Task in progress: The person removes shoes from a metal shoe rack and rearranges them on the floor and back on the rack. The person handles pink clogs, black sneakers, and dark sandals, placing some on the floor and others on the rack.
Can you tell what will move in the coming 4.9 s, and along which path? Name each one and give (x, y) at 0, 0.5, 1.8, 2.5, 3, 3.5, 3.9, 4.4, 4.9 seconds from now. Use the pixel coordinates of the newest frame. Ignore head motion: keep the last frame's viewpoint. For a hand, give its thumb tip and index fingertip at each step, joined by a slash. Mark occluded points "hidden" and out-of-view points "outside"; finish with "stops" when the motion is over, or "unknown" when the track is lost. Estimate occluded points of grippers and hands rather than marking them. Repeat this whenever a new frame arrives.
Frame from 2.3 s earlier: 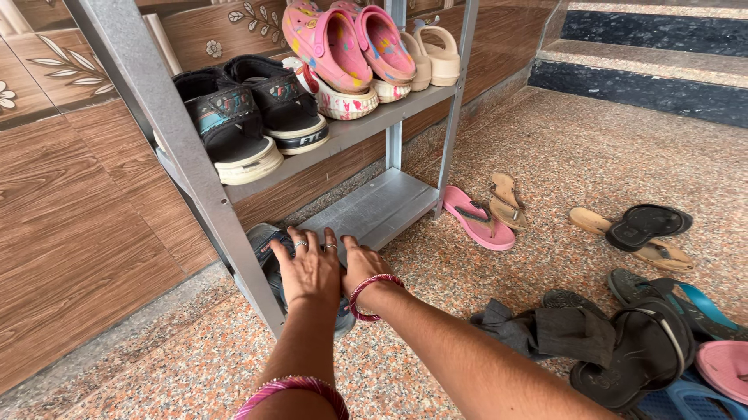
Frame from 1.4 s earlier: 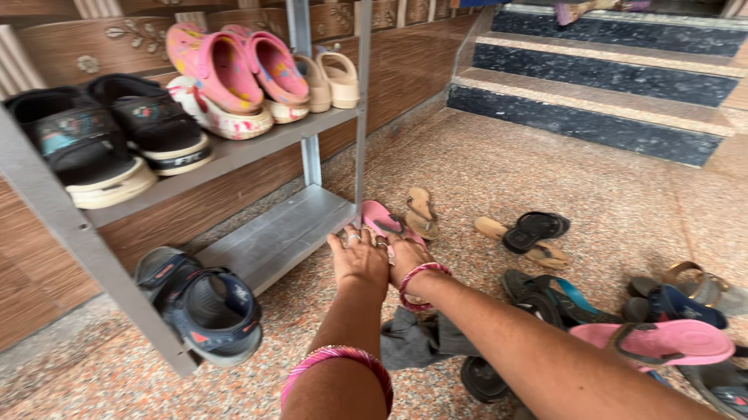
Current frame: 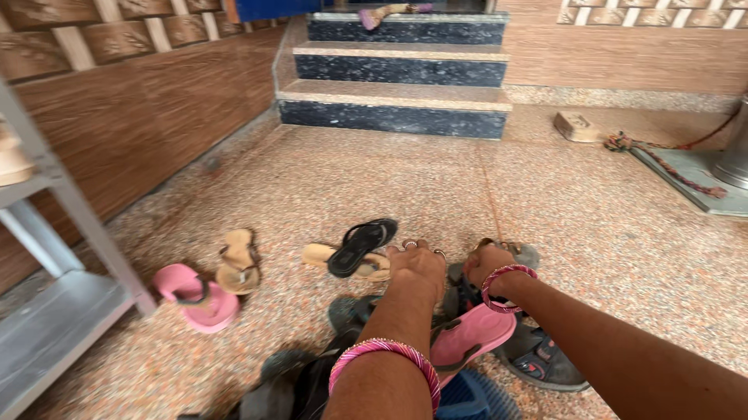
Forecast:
navy strap sandal with grey sole: (514, 333) (509, 328) (422, 259) (167, 361) outside (96, 410) outside outside outside
left hand: (431, 289)/(433, 264) (452, 297)/(459, 277) (380, 267)/(396, 248) (170, 365)/(166, 334) (52, 419)/(59, 394) outside outside outside outside
right hand: (471, 270)/(468, 271) (475, 294)/(476, 290) (427, 273)/(402, 253) (223, 336)/(189, 335) outside outside outside outside outside/(167, 418)

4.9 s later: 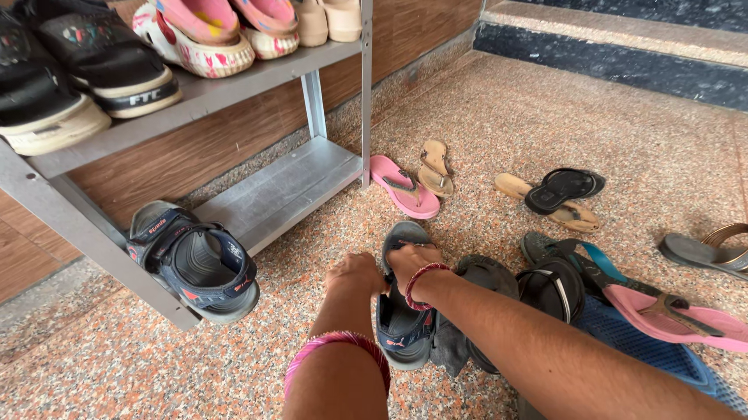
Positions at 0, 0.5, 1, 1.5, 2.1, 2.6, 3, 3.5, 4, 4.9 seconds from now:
navy strap sandal with grey sole: (404, 299) (399, 302) (392, 297) (395, 297) (397, 294) (404, 293) (410, 298) (411, 295) (412, 297) (388, 296)
left hand: (389, 292)/(364, 266) (368, 283)/(364, 266) (374, 291)/(366, 278) (377, 286)/(374, 280) (380, 281)/(374, 274) (386, 278)/(383, 271) (382, 292)/(377, 286) (384, 278)/(382, 279) (367, 269)/(366, 276) (356, 265)/(327, 245)
right hand: (407, 280)/(401, 271) (393, 255)/(395, 250) (388, 246)/(374, 235) (366, 214)/(373, 236) (379, 264)/(392, 257) (385, 267)/(393, 258) (389, 272)/(389, 262) (393, 279)/(390, 273) (396, 295)/(391, 277) (373, 293)/(363, 276)

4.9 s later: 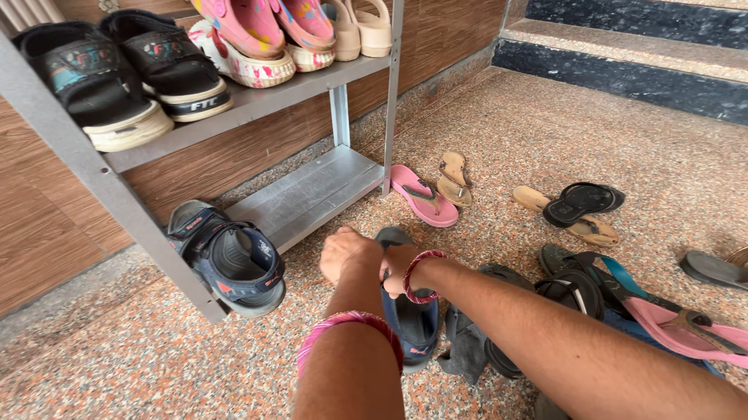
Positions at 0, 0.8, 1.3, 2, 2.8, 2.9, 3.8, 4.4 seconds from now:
navy strap sandal with grey sole: (407, 301) (400, 301) (398, 300) (404, 300) (402, 300) (404, 302) (389, 290) (383, 233)
left hand: (378, 269)/(350, 249) (381, 291)/(360, 263) (379, 300)/(370, 293) (402, 290)/(374, 268) (366, 260)/(363, 275) (373, 265)/(367, 272) (376, 280)/(371, 265) (378, 274)/(383, 259)
right hand: (392, 298)/(382, 281) (371, 253)/(368, 251) (376, 251)/(374, 250) (393, 243)/(401, 239) (400, 270)/(403, 274) (397, 273)/(399, 269) (408, 302)/(405, 268) (422, 284)/(414, 267)

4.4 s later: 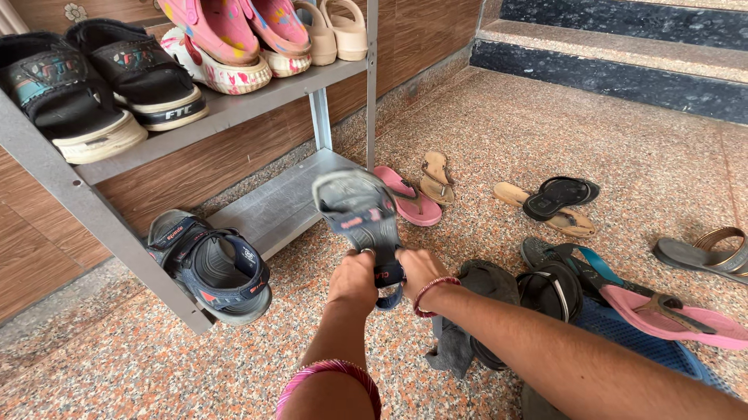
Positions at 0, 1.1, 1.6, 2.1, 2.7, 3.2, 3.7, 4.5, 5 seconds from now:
navy strap sandal with grey sole: (367, 233) (379, 325) (386, 320) (386, 320) (386, 320) (386, 320) (378, 330) (367, 322) (359, 307)
dark grey cloth: (462, 321) (462, 321) (462, 321) (475, 305) (447, 265) (401, 268) (396, 280) (339, 249) (351, 239)
left hand: (366, 275)/(370, 260) (403, 303)/(382, 273) (447, 294)/(435, 263) (465, 303)/(457, 278) (408, 217)/(405, 212) (391, 233)/(391, 212) (371, 303)/(362, 276) (337, 267)/(325, 262) (340, 234)/(327, 252)
right hand: (410, 283)/(401, 266) (409, 302)/(405, 279) (469, 297)/(457, 259) (492, 299)/(482, 278) (413, 209)/(404, 216) (397, 212)/(403, 216) (397, 250)/(403, 254) (351, 254)/(338, 233) (365, 258)/(349, 243)

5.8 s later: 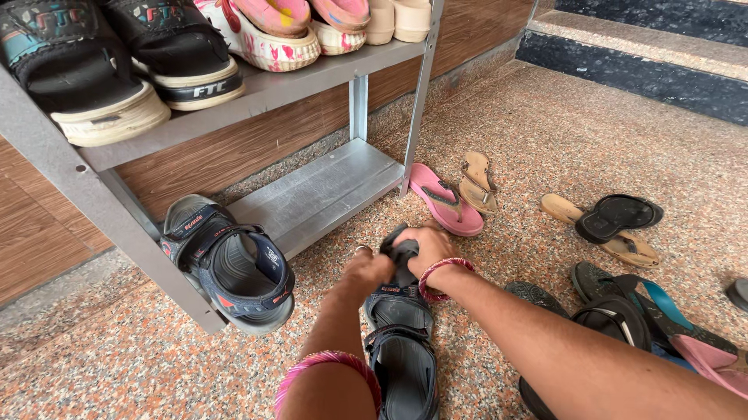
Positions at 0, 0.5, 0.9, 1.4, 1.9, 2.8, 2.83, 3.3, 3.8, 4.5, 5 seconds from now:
navy strap sandal with grey sole: (400, 333) (402, 331) (402, 330) (405, 330) (412, 338) (413, 325) (412, 324) (409, 328) (413, 328) (419, 350) (419, 340)
dark grey cloth: (401, 250) (398, 257) (408, 256) (414, 271) (400, 289) (410, 272) (409, 271) (401, 279) (427, 259) (408, 282) (442, 274)
left hand: (384, 273)/(373, 261) (392, 290)/(378, 267) (387, 288)/(381, 266) (386, 295)/(381, 273) (379, 292)/(369, 276) (365, 258)/(362, 272) (367, 266)/(364, 270) (372, 273)/(369, 266) (381, 282)/(369, 264) (377, 291)/(366, 279) (380, 273)/(377, 267)
right hand: (414, 261)/(395, 244) (406, 277)/(388, 261) (410, 261)/(407, 250) (422, 277)/(412, 266) (405, 292)/(402, 290) (398, 297)/(386, 289) (398, 297)/(388, 289) (410, 289)/(403, 276) (417, 287)/(408, 278) (417, 309)/(392, 300) (419, 291)/(417, 285)

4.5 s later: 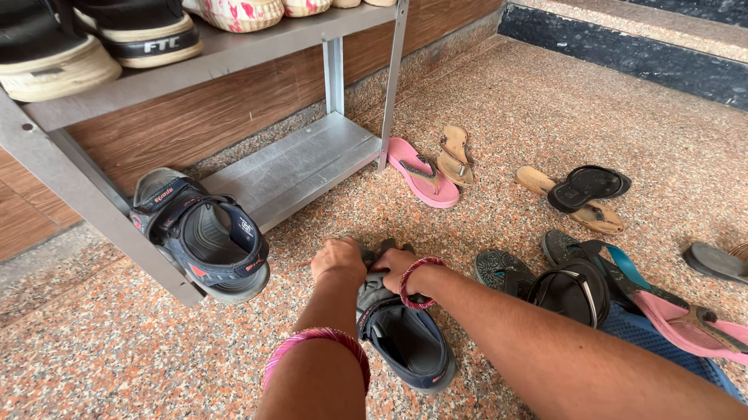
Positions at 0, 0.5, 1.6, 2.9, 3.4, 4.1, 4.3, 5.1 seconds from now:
navy strap sandal with grey sole: (392, 317) (390, 308) (363, 283) (386, 279) (374, 274) (383, 263) (403, 268) (376, 295)
dark grey cloth: (383, 257) (415, 245) (442, 320) (467, 245) (429, 258) (464, 255) (479, 254) (418, 272)
left hand: (353, 265)/(343, 254) (355, 248)/(353, 242) (393, 273)/(377, 250) (404, 217)/(413, 225) (393, 217)/(395, 224) (428, 224)/(405, 249) (446, 245)/(409, 250) (375, 275)/(356, 244)
right hand: (392, 282)/(369, 275) (392, 263)/(390, 257) (442, 306)/(434, 291) (441, 227)/(443, 233) (433, 236)/(426, 238) (466, 229)/(476, 228) (477, 228)/(487, 226) (417, 263)/(421, 242)

